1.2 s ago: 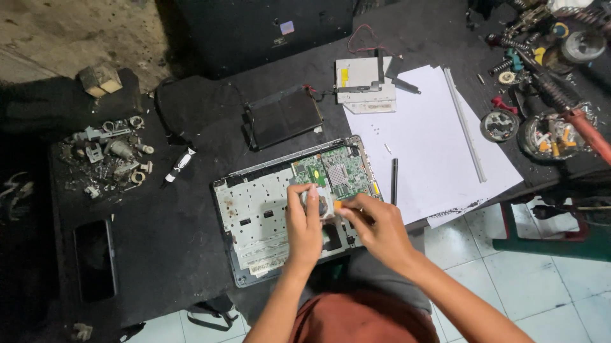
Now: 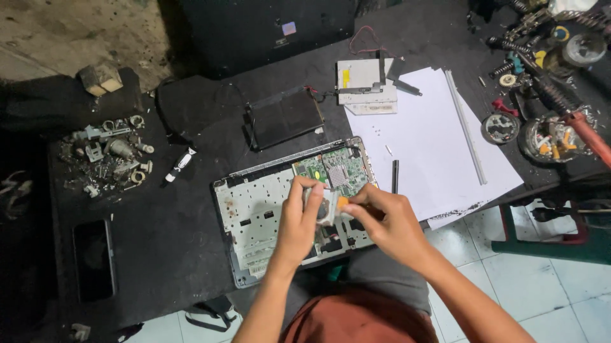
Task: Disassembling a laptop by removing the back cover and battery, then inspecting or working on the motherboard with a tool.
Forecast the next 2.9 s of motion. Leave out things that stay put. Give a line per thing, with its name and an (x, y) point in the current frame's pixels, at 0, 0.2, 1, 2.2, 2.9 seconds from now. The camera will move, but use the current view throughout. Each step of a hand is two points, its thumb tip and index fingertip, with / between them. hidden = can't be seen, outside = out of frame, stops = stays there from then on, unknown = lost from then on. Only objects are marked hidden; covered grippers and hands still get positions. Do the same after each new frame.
silver laptop cooling fan: (324, 207) (329, 206) (328, 204) (323, 238) (325, 200)
small orange-handled brush: (348, 205) (350, 194) (351, 194) (371, 188) (395, 178)
left hand: (320, 184)/(330, 192) (318, 189)/(327, 191) (318, 186)/(328, 192) (320, 202)/(336, 215) (344, 215)/(319, 182)
right hand: (345, 208)/(350, 208) (349, 200)/(351, 201) (349, 196)/(352, 199) (370, 190)/(371, 198) (389, 202)/(393, 164)

